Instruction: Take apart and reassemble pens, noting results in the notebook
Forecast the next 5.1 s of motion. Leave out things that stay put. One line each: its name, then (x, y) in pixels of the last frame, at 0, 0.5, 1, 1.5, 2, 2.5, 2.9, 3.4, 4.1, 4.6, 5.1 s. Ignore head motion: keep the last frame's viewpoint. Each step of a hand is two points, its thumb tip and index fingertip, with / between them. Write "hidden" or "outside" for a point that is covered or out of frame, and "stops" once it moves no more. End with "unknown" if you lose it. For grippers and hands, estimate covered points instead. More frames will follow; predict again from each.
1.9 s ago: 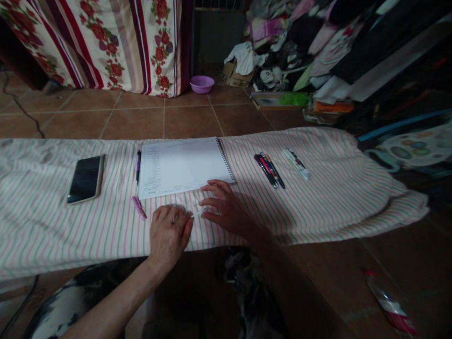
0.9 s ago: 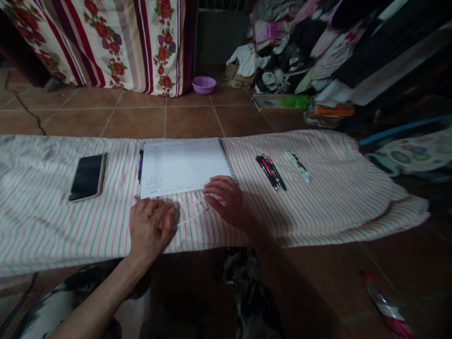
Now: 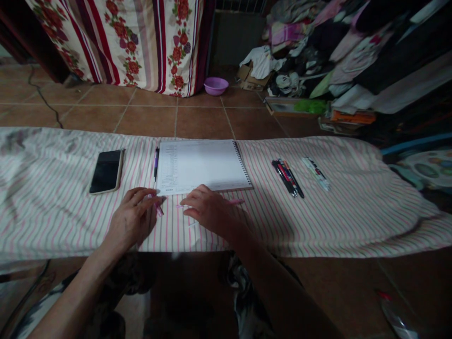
pink pen barrel: (158, 207) (159, 208) (161, 208) (164, 208) (169, 208) (173, 209) (175, 208) (175, 208) (176, 208) (182, 210) (187, 211)
left hand: (152, 206)/(163, 201) (157, 208)/(165, 204) (158, 211)/(163, 205) (161, 210)/(166, 205) (165, 209)/(170, 205) (169, 210)/(173, 206) (171, 211)/(175, 206) (171, 211)/(175, 207) (173, 212)/(177, 206) (175, 213)/(178, 205) (179, 213)/(181, 205)
right hand: (185, 213)/(183, 207) (183, 214)/(182, 208) (182, 212)/(183, 209) (182, 209)/(185, 211) (182, 209)/(185, 211) (181, 211)/(183, 210) (182, 214)/(181, 209) (189, 211)/(186, 210) (205, 199)/(201, 196) (222, 204)/(220, 203) (224, 203)/(220, 202)

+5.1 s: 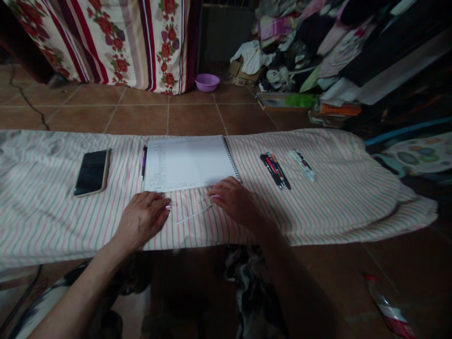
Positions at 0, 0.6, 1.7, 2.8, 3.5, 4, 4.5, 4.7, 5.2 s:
thin white pen refill: (194, 215) (194, 215) (195, 199) (201, 190) (190, 201) (187, 202) stops
right hand: (211, 198)/(208, 197) (200, 201)/(197, 200) (202, 202)/(203, 201) (208, 191)/(208, 192) (199, 201)/(199, 201) stops

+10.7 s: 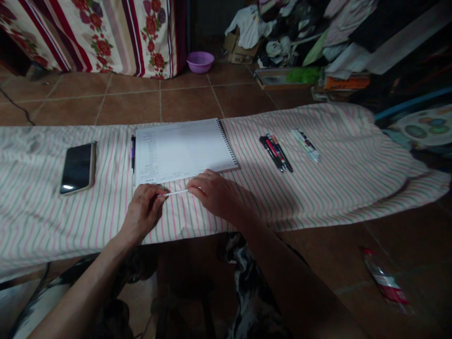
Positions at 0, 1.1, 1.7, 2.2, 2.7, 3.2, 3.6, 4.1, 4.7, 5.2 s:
thin white pen refill: (179, 192) (181, 192) (182, 186) (182, 183) (181, 181) (175, 180) (169, 181) (166, 181) (167, 182) (197, 162)
right hand: (190, 189)/(191, 192) (190, 189)/(192, 192) (191, 187)/(189, 186) (192, 185)/(189, 182) (193, 186)/(186, 184) (175, 196)/(175, 195) (167, 201)/(172, 198) (169, 196)/(172, 199) (168, 200)/(172, 198) (197, 174)/(194, 177)

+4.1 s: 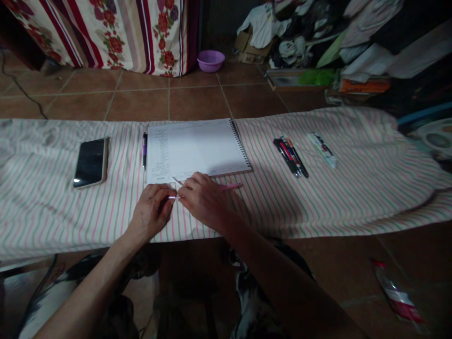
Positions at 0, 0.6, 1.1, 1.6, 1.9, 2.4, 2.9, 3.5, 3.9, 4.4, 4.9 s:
thin white pen refill: (178, 181) (178, 181) (212, 163) (244, 154) (239, 157) (227, 169) (202, 187) (188, 193) stops
right hand: (180, 196)/(183, 199) (179, 200)/(183, 198) (211, 175)/(207, 178) (244, 163)/(247, 157) (239, 167)/(240, 162) (225, 174)/(225, 172) (209, 188)/(207, 188) (198, 193)/(199, 194) stops

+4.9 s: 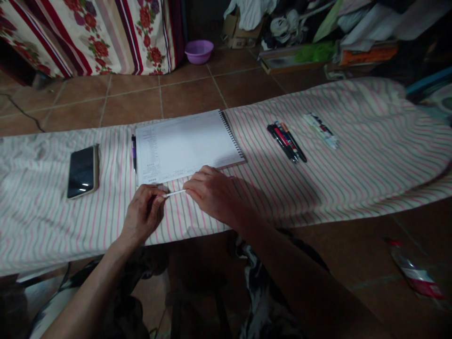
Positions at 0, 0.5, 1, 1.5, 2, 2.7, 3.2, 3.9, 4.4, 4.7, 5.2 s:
thin white pen refill: (177, 192) (177, 192) (177, 192) (176, 193) (175, 194) (175, 194) (175, 193) (178, 181) (173, 179) stops
right hand: (189, 191)/(190, 194) (189, 190)/(190, 194) (189, 190)/(191, 194) (187, 193)/(186, 194) (184, 193)/(185, 195) (184, 193)/(186, 196) (185, 192)/(188, 196) (188, 186)/(183, 184) (169, 202)/(175, 196) (170, 197)/(175, 197) (174, 197)/(175, 197)

